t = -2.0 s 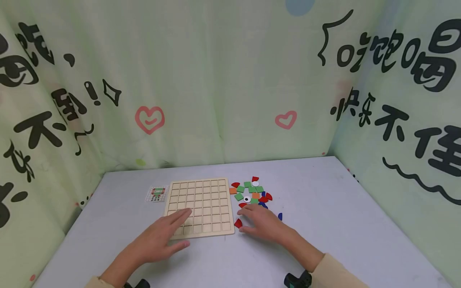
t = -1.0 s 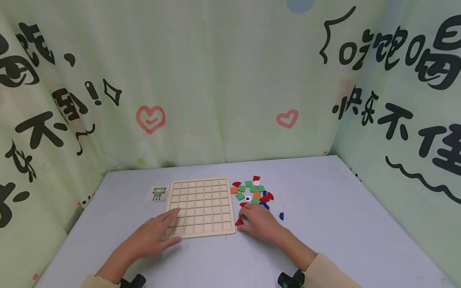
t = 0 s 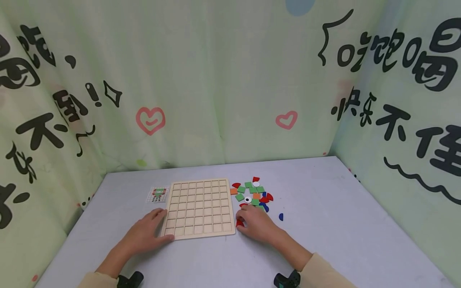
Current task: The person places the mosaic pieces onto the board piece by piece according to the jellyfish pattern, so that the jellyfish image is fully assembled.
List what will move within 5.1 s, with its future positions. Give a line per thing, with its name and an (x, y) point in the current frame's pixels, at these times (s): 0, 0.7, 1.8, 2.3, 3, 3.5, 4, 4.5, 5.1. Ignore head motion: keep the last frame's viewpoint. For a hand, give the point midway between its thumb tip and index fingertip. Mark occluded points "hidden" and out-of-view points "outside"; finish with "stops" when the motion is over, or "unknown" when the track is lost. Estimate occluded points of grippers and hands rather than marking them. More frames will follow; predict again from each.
red quarter-circle tile: (240, 222) (239, 218) (236, 210) (235, 207) (231, 201) (231, 201) (230, 199) (231, 197) (230, 194)
right hand: (242, 223) (242, 218) (239, 209) (239, 206) (235, 201) (235, 200) (234, 199) (235, 196) (234, 193)

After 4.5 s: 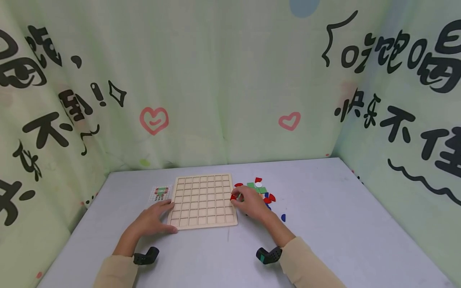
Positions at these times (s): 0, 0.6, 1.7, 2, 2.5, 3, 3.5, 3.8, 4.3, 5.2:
red quarter-circle tile: (233, 197) (233, 194) (227, 185) (226, 184) (223, 182) (220, 182) stops
right hand: (237, 197) (236, 194) (231, 185) (230, 184) (228, 182) (224, 183) (223, 183) (223, 182) (223, 182) (231, 181)

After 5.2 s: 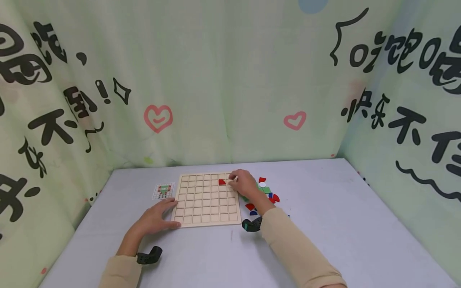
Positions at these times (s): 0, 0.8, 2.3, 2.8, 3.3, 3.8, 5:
green square tile: hidden hidden (238, 182) (225, 185) (220, 184) (215, 183) (214, 183)
right hand: (235, 180) (250, 181) (242, 182) (231, 185) (229, 183) (225, 182) (223, 179)

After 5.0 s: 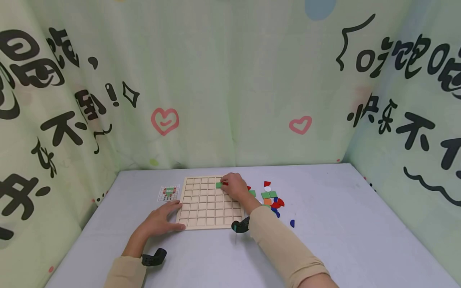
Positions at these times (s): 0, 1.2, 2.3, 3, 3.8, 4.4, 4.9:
green square tile: (253, 193) (252, 193) (234, 186) (215, 185) (212, 185) stops
right hand: (227, 182) (257, 193) (241, 185) (223, 185) (220, 183) (235, 184) (249, 191)

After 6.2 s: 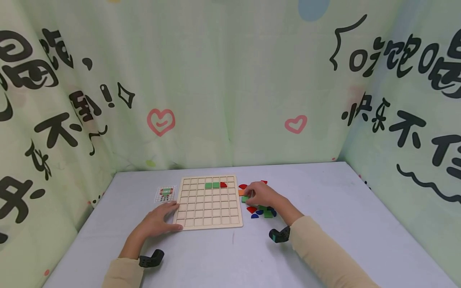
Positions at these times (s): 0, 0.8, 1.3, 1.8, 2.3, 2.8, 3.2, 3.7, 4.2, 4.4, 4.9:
wooden grid board: (208, 202) (209, 208) (209, 214) stops
green square tile: (245, 199) (224, 191) (204, 194) stops
left hand: (188, 214) (188, 221) (188, 227) unknown
right hand: (250, 199) (231, 191) (212, 193) (208, 194) (220, 188) (253, 190) (265, 195) (257, 189) (247, 185) stops

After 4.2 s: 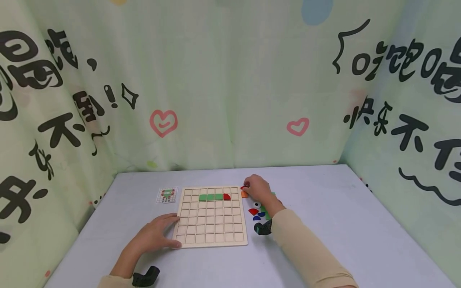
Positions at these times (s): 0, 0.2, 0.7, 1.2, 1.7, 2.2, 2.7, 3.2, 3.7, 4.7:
red quarter-circle tile: (243, 188) (244, 188) (244, 187) (225, 186) (208, 195) (208, 198) (203, 196) (198, 198) stops
right hand: (249, 187) (249, 187) (249, 186) (231, 186) (216, 194) (216, 196) (212, 196) (207, 196) (204, 196) (209, 196)

